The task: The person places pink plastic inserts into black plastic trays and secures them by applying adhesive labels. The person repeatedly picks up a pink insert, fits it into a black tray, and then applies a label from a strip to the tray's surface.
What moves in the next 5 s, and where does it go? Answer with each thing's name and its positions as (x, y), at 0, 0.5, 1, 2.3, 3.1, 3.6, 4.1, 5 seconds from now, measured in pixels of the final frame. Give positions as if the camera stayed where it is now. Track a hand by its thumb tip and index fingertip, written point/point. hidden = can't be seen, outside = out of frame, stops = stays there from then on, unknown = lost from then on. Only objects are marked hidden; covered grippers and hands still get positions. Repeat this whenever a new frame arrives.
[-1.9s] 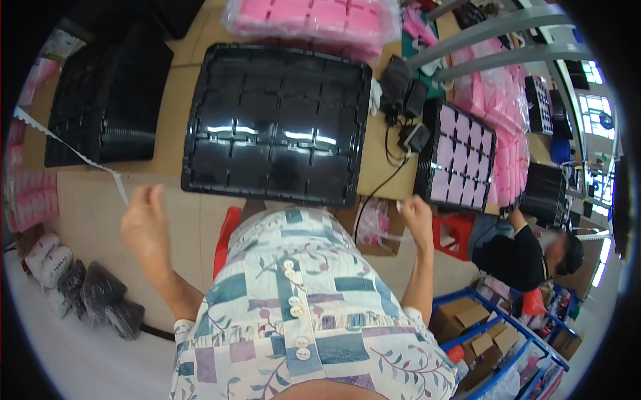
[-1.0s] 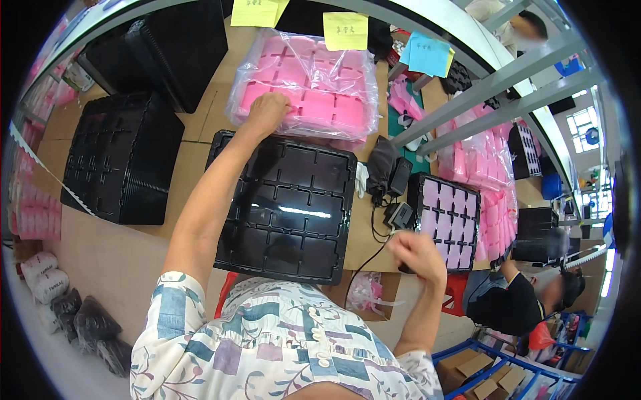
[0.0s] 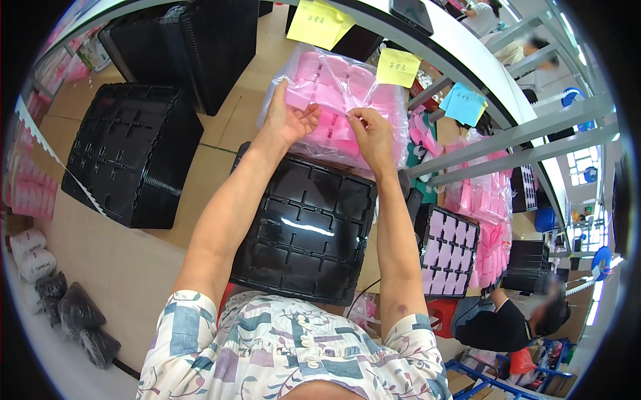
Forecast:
black plastic tray: (306, 230) (306, 230) (306, 230) (294, 226) stops
pink slotted insert: (329, 108) (322, 121) (307, 191) (294, 227) stops
left hand: (291, 83)/(309, 101) (284, 109)/(290, 111) (234, 213)/(238, 217) (222, 253)/(216, 259) (222, 254)/(215, 261) (222, 255)/(216, 258) (239, 287)/(238, 263) (269, 201)/(266, 174)
right hand: (350, 117)/(352, 115) (294, 148)/(287, 148) (385, 239)/(360, 228) (345, 278)/(349, 276) (345, 279)/(348, 279) (346, 279)/(351, 276) (324, 310)/(336, 286) (334, 218)/(348, 195)

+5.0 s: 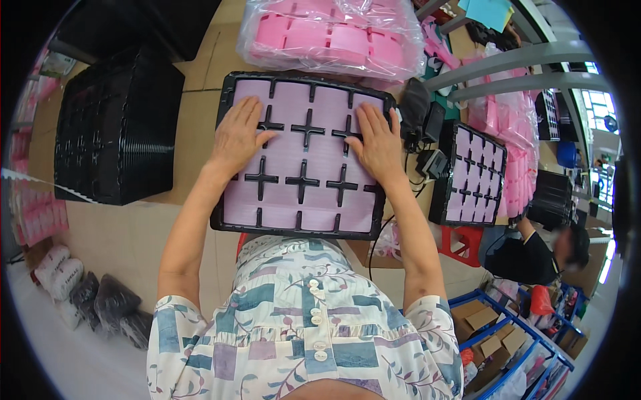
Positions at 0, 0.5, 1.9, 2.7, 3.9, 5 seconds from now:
black plastic tray: (304, 155) (304, 155) (305, 152) (463, 189) (461, 178) (464, 188)
pink slotted insert: (304, 155) (304, 155) (304, 157) (466, 191) (463, 178) (466, 187)
white adhesive label strip: (50, 184) (50, 184) (50, 184) (50, 184) (50, 184) (140, 159)
left hand: (269, 132)/(260, 103) (264, 124)/(254, 100) (223, 189)/(210, 171) (425, 202)/(435, 172) (206, 166)/(197, 154) (194, 202)/(195, 197)
right hand: (348, 140)/(362, 112) (360, 134)/(375, 112) (380, 203)/(396, 187) (481, 230)/(483, 228) (485, 197)/(486, 190) (226, 209)/(218, 202)

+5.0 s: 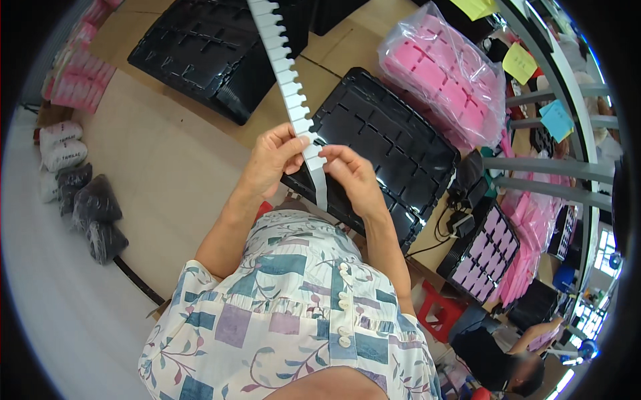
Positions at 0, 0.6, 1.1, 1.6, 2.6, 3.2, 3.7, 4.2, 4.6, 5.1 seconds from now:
white adhesive label strip: (285, 75) (278, 78) (189, 95) (247, 101) (289, 88) (258, 82) (245, 72) (244, 68) (242, 63) (232, 68)
small white adhesive label: hidden (328, 165) (306, 170) (309, 171) hidden hidden hidden hidden hidden hidden
small white adhesive label: hidden hidden hidden hidden hidden (318, 148) (364, 105) (361, 95) (365, 91) (363, 105)
left hand: (305, 140)/(308, 138) (326, 153)/(325, 157) (222, 150)/(224, 149) (270, 151)/(274, 151) (310, 152)/(313, 143) (315, 136)/(315, 140) (309, 167)/(308, 173) (304, 161)/(305, 169) (305, 161)/(306, 167) (300, 136)/(301, 140)
right hand: (328, 163)/(319, 155) (335, 170)/(336, 168) (315, 168)/(316, 168) (315, 168)/(317, 167) (331, 152)/(330, 149) (324, 151)/(327, 145) (369, 102)/(371, 105) (366, 91)/(368, 95) (368, 87)/(373, 89) (364, 104)/(363, 97)

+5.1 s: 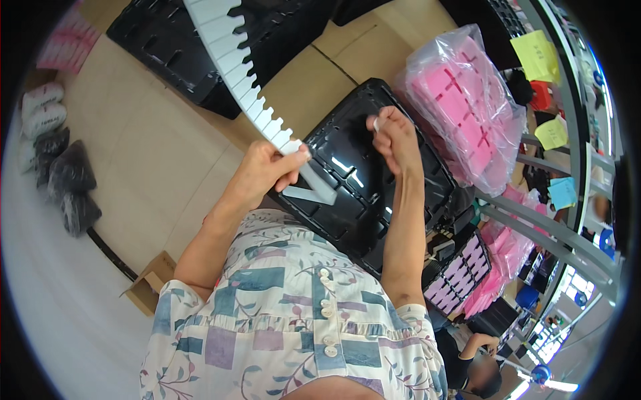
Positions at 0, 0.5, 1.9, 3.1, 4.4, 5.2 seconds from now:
white adhesive label strip: (237, 75) (279, 68) (295, 8) (293, 18) (282, 53) (330, 16)
small white adhesive label: (377, 124) (357, 154) hidden hidden hidden hidden
left hand: (304, 156)/(304, 159) (322, 142)/(323, 135) (364, 114)/(367, 110) (364, 120)/(370, 117) (366, 121)/(369, 117) (378, 91)/(377, 89)
right hand: (378, 123)/(378, 115) (334, 149)/(333, 147) (397, 97)/(399, 87) (375, 113)/(375, 112) (377, 116)/(397, 113) (388, 105)/(397, 111)

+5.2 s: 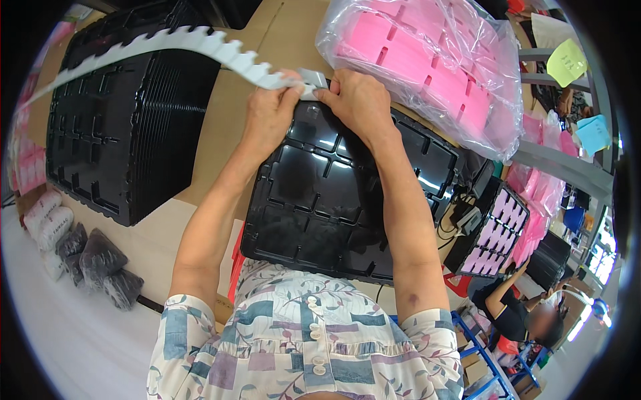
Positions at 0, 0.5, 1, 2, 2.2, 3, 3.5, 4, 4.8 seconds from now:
white adhesive label strip: (190, 40) (152, 112) (171, 130) (223, 176) (264, 221) (212, 232) (203, 237) (208, 221) (203, 152)
small white adhesive label: hidden hidden hidden (427, 184) (440, 167) (430, 151) (430, 149) (445, 163) (404, 227)
left hand: (296, 84)/(295, 81) (236, 179)/(232, 162) (271, 210)/(268, 195) (331, 282)/(333, 284) (347, 289)/(344, 292) (353, 265)/(353, 271) (356, 263)/(357, 265) (356, 264)/(356, 262) (361, 233)/(361, 222)
right hand: (322, 91)/(338, 91) (329, 125)/(320, 110) (329, 179)/(319, 177) (433, 185)/(431, 186) (447, 168)/(447, 166) (432, 148)/(438, 148) (433, 146)/(439, 145) (453, 166)/(451, 168) (403, 223)/(391, 225)

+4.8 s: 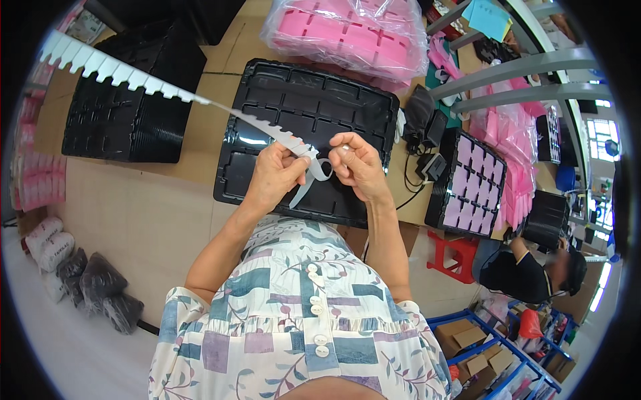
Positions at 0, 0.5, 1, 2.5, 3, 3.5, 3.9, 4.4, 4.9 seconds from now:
pink slotted insert: (346, 28) (346, 28) (346, 28) (346, 28) (346, 28) (346, 28) (342, 17) (332, 19) (317, 62)
white adhesive label strip: (185, 95) (216, 85) (178, 148) (99, 152) (96, 105) stops
small white adhesive label: hidden (313, 164) (364, 206) (372, 198) hidden hidden hidden hidden hidden
left hand: (307, 159)/(306, 151) (306, 152)/(313, 164) (273, 206)/(273, 211) (142, 201)/(146, 199) (229, 186)/(222, 182) (311, 41)/(311, 34) (323, 17)/(320, 17) (293, 18)/(315, 21) (247, 73)/(252, 70)
right hand: (342, 144)/(333, 148) (323, 170)/(324, 168) (369, 204)/(371, 203) (382, 200)/(383, 202) (404, 247)/(407, 246) (415, 215)/(413, 211) (352, 22)/(355, 18) (375, 38)/(371, 28) (377, 87)/(354, 74)

